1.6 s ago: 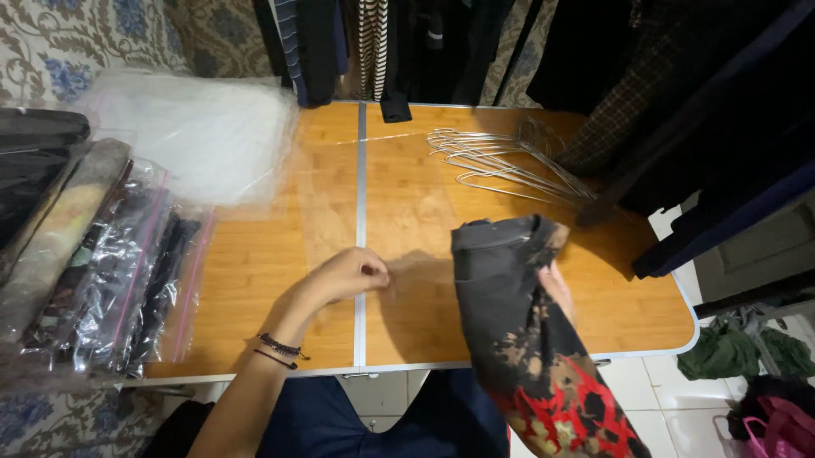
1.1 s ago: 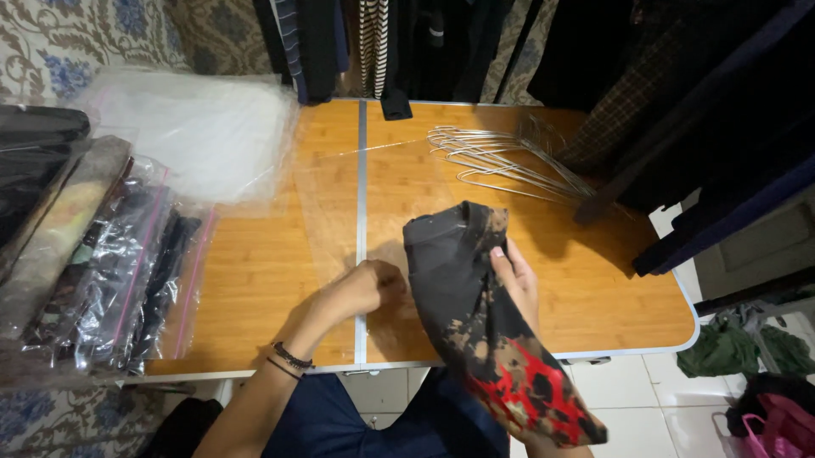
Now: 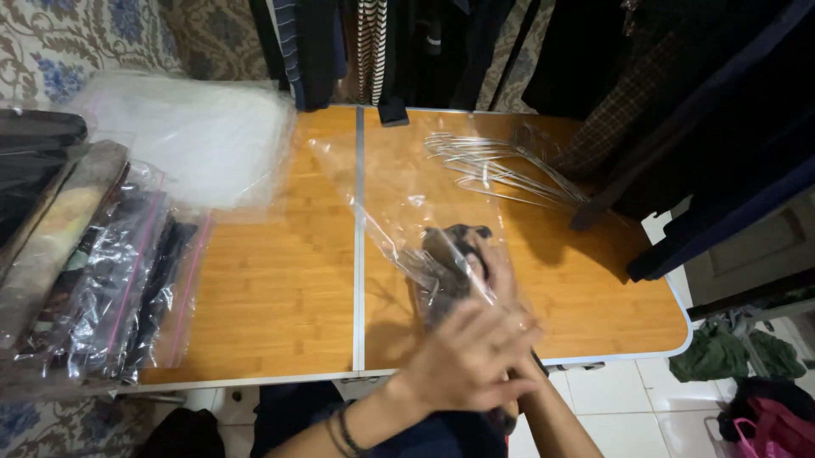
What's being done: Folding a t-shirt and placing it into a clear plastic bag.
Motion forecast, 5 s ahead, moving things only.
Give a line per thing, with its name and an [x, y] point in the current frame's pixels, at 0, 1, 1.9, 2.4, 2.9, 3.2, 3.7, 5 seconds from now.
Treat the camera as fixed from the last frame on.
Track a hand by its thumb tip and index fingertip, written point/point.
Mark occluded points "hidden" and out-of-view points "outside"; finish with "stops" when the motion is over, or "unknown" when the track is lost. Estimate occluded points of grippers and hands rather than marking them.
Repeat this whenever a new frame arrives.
black bleach-patterned t-shirt with red print: [461, 305] [496, 267] [457, 264] [434, 281] [432, 287] [436, 286] [419, 284] [407, 261]
clear plastic bag: [427, 223] [500, 235] [451, 264] [444, 293] [441, 302] [443, 301] [429, 300] [420, 279]
left hand: [515, 362]/[515, 319] [500, 364]/[456, 292] [425, 267]/[389, 223] [361, 251]/[373, 234] [360, 255]/[386, 250] [334, 232]/[344, 231] [354, 250]/[309, 229] [468, 374]/[471, 336]
right hand: [469, 257]/[471, 236] [514, 204]/[502, 196] [449, 220]/[458, 175] [443, 221]/[436, 186] [399, 258]/[405, 220] [381, 271]/[385, 229] [386, 284]/[384, 240] [457, 346]/[441, 299]

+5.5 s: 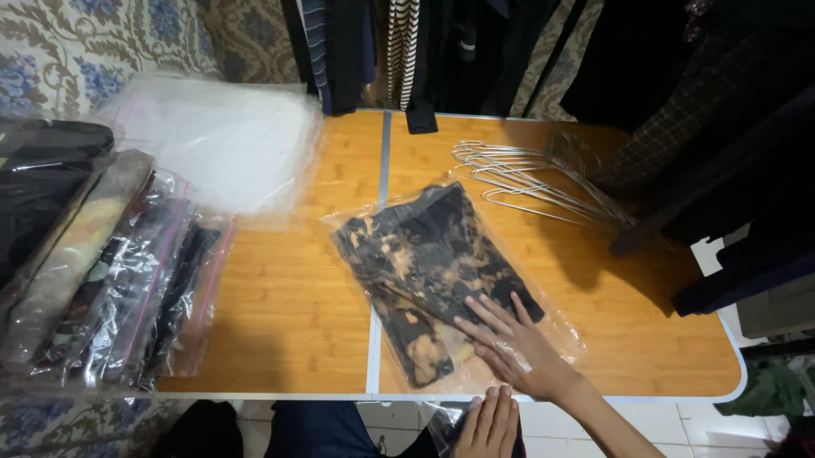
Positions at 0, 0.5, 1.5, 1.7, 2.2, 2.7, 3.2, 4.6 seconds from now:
black bleach-patterned t-shirt with red print: [430, 277] [433, 282] [431, 272] [436, 280] [435, 274] [446, 274] [437, 276] [430, 285]
left hand: [510, 424]/[510, 399] outside/[536, 438] [424, 220]/[416, 187] [431, 235]/[424, 201] [427, 231]/[409, 201] [408, 249]/[388, 211] [450, 235]/[453, 206] [383, 390]/[382, 388]
right hand: [479, 350]/[459, 318] [521, 386]/[503, 347] [446, 238]/[452, 213] [433, 239]/[442, 207] [439, 294]/[459, 250] [574, 365]/[572, 352] [471, 354]/[492, 309] [550, 378]/[545, 368]

